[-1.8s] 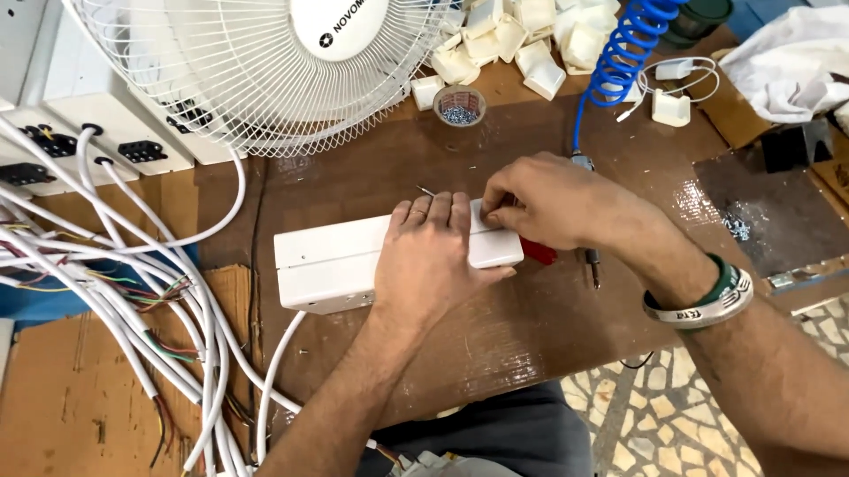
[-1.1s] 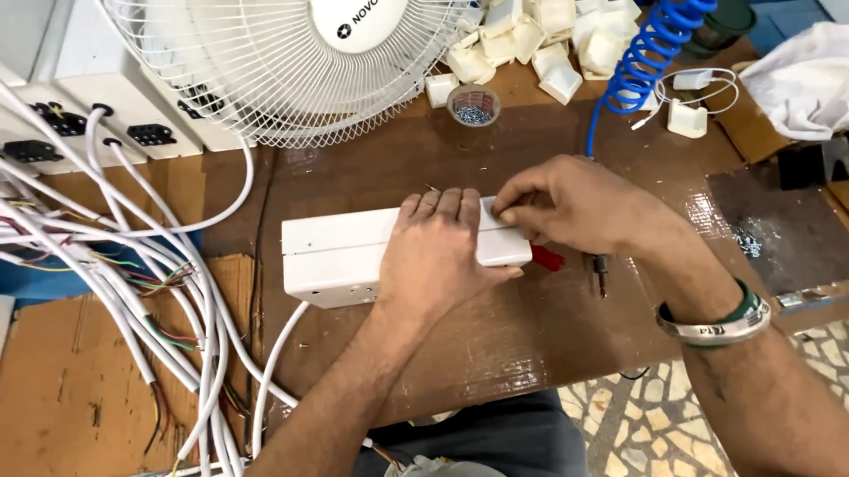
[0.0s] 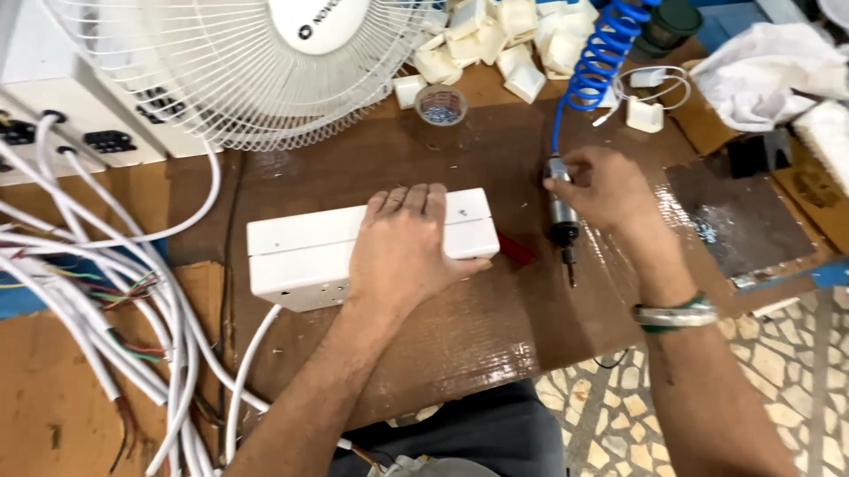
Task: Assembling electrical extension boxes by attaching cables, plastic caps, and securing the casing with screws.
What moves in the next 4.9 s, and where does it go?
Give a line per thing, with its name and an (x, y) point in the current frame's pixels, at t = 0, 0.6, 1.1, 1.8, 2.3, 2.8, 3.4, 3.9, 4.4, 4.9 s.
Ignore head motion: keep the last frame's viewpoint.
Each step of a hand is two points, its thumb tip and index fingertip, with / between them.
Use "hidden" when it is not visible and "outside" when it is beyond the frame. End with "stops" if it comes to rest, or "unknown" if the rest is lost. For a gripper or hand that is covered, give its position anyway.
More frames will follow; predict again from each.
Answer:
pneumatic screwdriver with blue hose: (562, 205) (582, 151) (468, 64) (386, 84) (400, 88) (403, 92) (443, 98) (453, 95) (459, 100) (492, 90)
left hand: (477, 265)/(435, 192) (474, 265)/(430, 194) (476, 266)/(421, 197) (475, 260)/(421, 202) (475, 261)/(420, 199) (475, 262)/(420, 199) (475, 259)/(421, 203) stops
right hand: (550, 190)/(569, 169) (595, 155)/(577, 140) (446, 83)/(454, 22) (382, 124)/(378, 82) (398, 127)/(394, 81) (389, 127)/(393, 102) (409, 142)/(418, 101) (420, 141)/(423, 100) (419, 154)/(430, 114) (453, 129)/(448, 75)

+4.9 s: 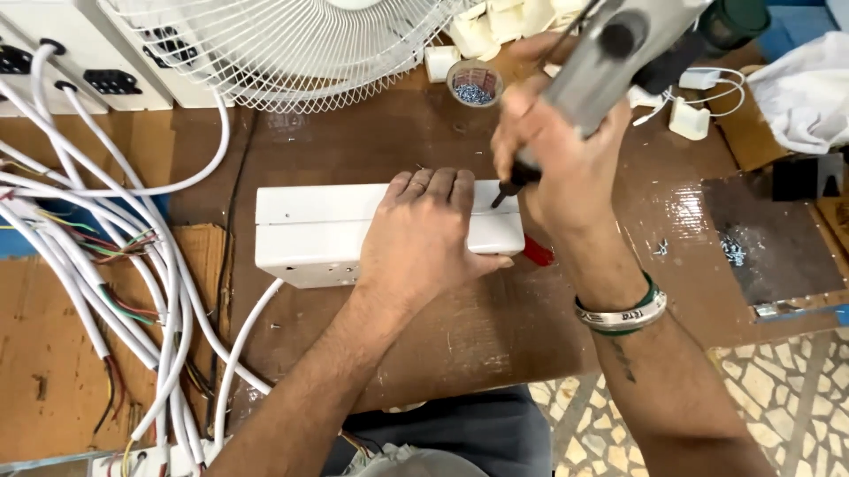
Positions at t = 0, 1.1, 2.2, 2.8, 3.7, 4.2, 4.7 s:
white extension box with cable: (387, 232) (373, 233) (344, 235) (271, 231) (277, 224) (291, 226) (309, 233)
pneumatic screwdriver with blue hose: (597, 73) (579, 235) (525, 209) stops
left hand: (502, 254)/(457, 191) (493, 253)/(481, 191) (172, 212)/(232, 193) (167, 216)/(209, 193) (150, 215)/(201, 186) (157, 214)/(208, 189) (167, 218)/(217, 191)
right hand: (517, 111)/(522, 47) (602, 239)/(605, 230) (576, 191)/(587, 179) (298, 213)/(276, 201) (250, 225)/(218, 195) (249, 223)/(229, 211) (260, 229)/(231, 210)

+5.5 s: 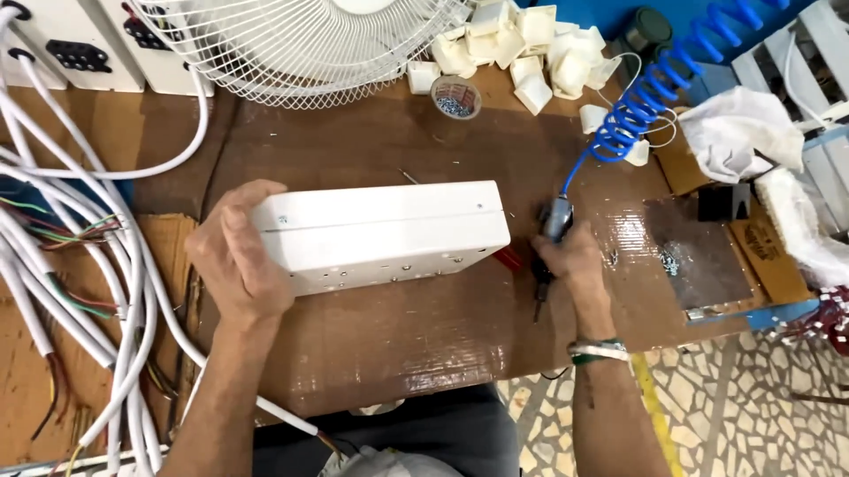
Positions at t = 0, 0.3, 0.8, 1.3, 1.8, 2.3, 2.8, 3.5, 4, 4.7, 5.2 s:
white extension box with cable: (382, 236) (366, 232) (317, 245) (308, 240) (312, 235) (318, 235) (318, 234) (317, 232) (316, 232) (371, 239) (366, 256)
pneumatic screwdriver with blue hose: (552, 242) (582, 181) (204, 14) (141, 2) (163, 23) (189, 46) (240, 30) (233, 47) (234, 53) (486, 68) (573, 264)
left hand: (225, 219)/(285, 194) (215, 221)/(253, 191) (180, 220)/(232, 201) (184, 215)/(227, 200) (183, 213)/(227, 196) (182, 214)/(224, 192) (183, 214)/(222, 193) (188, 212)/(227, 193) (178, 213)/(225, 190) (213, 210)/(262, 189) (251, 253)/(246, 220)
right hand: (537, 244)/(567, 237) (614, 175)/(569, 129) (178, 46)/(149, 15) (102, 37)/(85, 8) (123, 58)/(97, 25) (128, 109)/(102, 58) (178, 97)/(157, 3) (165, 113)/(134, 40) (154, 118)/(150, 84) (461, 34)/outside (553, 280)/(598, 249)

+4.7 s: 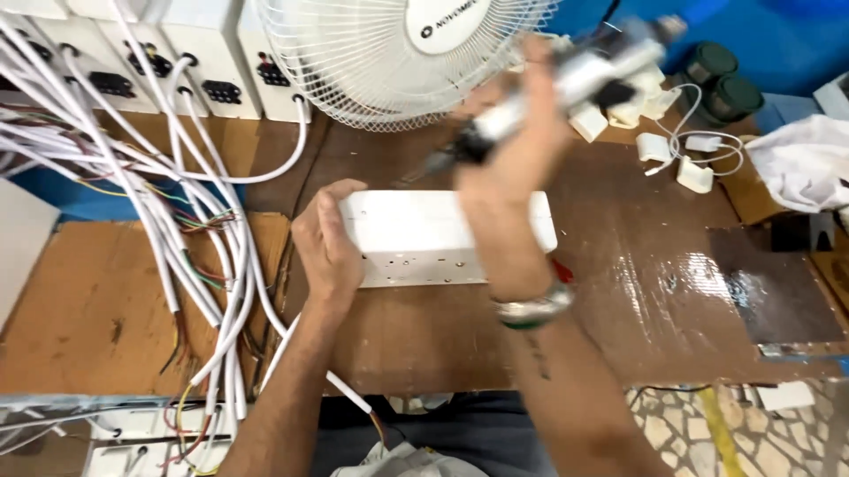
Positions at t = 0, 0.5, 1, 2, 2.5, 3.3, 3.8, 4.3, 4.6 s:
white extension box with cable: (444, 236) (439, 251) (441, 311) (435, 320) (439, 317) (471, 308) (450, 261) (400, 243) (412, 247)
pneumatic screwdriver with blue hose: (557, 90) (639, 290) (631, 302) stops
left hand: (326, 197)/(360, 188) (346, 238)/(347, 210) (339, 321)/(309, 300) (370, 359)/(324, 268) (380, 372)/(342, 303) (443, 359)/(479, 228) (390, 314)/(380, 222) (379, 266)/(402, 191) (397, 269)/(423, 204)
right hand: (537, 63)/(532, 36) (617, 304)/(668, 277) (557, 298)/(515, 302) (488, 383)/(509, 324) (482, 384)/(513, 313) (451, 369)/(500, 231) (506, 315)/(527, 224) (438, 315)/(483, 261) (454, 321)/(500, 275)

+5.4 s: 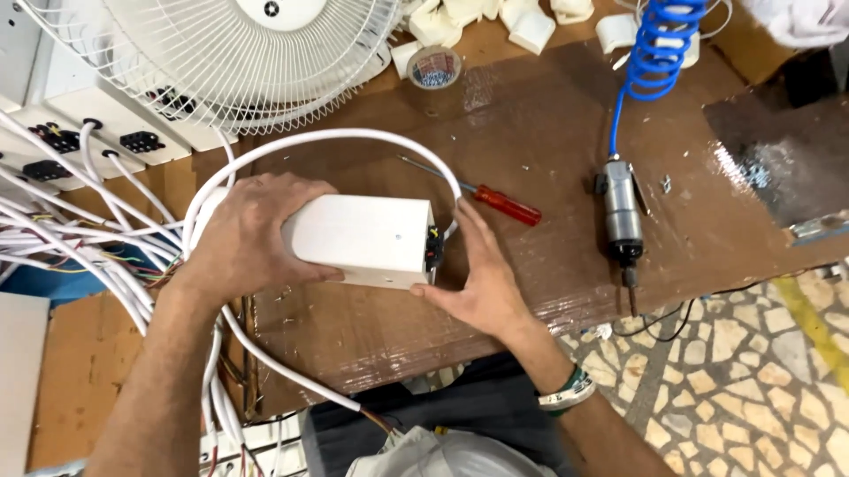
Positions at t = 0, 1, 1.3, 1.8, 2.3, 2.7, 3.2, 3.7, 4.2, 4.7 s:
white extension box with cable: (338, 238) (318, 222) (317, 228) (314, 224) (314, 225) (306, 228) stops
white plastic cap: (532, 32) (525, 27) (541, 84) (466, 236) (431, 239) (427, 243) (427, 247) (431, 247) (436, 244) (454, 245)
left hand: (337, 272)/(332, 197) (427, 183)/(397, 188) (423, 194)/(400, 191) (434, 288)/(445, 201) (431, 269)/(441, 211) (430, 267)/(434, 210) (427, 285)/(430, 220) (431, 270)/(431, 210) (433, 262)/(431, 209) (449, 288)/(447, 218)
right hand: (412, 294)/(455, 213) (515, 48)/(546, 26) (579, 91)/(539, 73) (474, 227)/(460, 214) (436, 279)/(443, 219) (439, 284)/(441, 221) (438, 288)/(440, 225) (528, 176)/(530, 168) (503, 196)/(497, 185) (488, 234)/(488, 223)

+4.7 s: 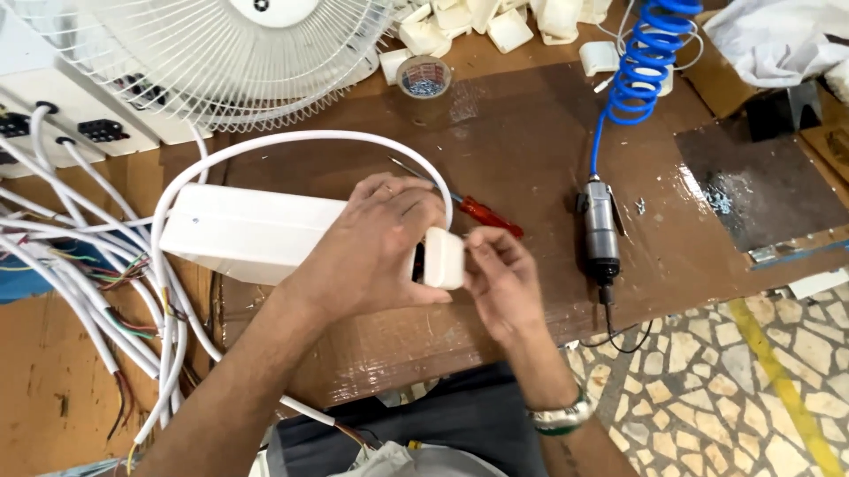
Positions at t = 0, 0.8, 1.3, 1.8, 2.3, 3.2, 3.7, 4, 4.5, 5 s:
red-handled screwdriver: (467, 204) (467, 204) (467, 204) (467, 204) (590, 228) (651, 227) (570, 185) (576, 192) stops
white plastic cap: (443, 258) (479, 290) (476, 289) (488, 271) (488, 271) (488, 271) (488, 271) (488, 271) (481, 273) (538, 235)
small metal screw: hidden (510, 246) (503, 264) hidden hidden (539, 144) (522, 75) (532, 64) (538, 59) (539, 63)
left hand: (437, 302)/(439, 230) (484, 320)/(473, 258) (498, 277)/(500, 248) (487, 200)/(493, 197) (473, 167)/(480, 164) (525, 141)/(530, 138) (505, 66)/(517, 62) (520, 73)/(534, 65) (477, 270)/(480, 252) (515, 269)/(507, 221)
right hand: (476, 247)/(476, 236) (513, 256)/(519, 247) (509, 265)/(512, 262) (502, 200)/(501, 175) (586, 254)/(595, 228) (645, 252)/(657, 219) (581, 184)/(562, 191) (592, 190)/(560, 198) (592, 184)/(564, 193) (594, 193)/(570, 202)

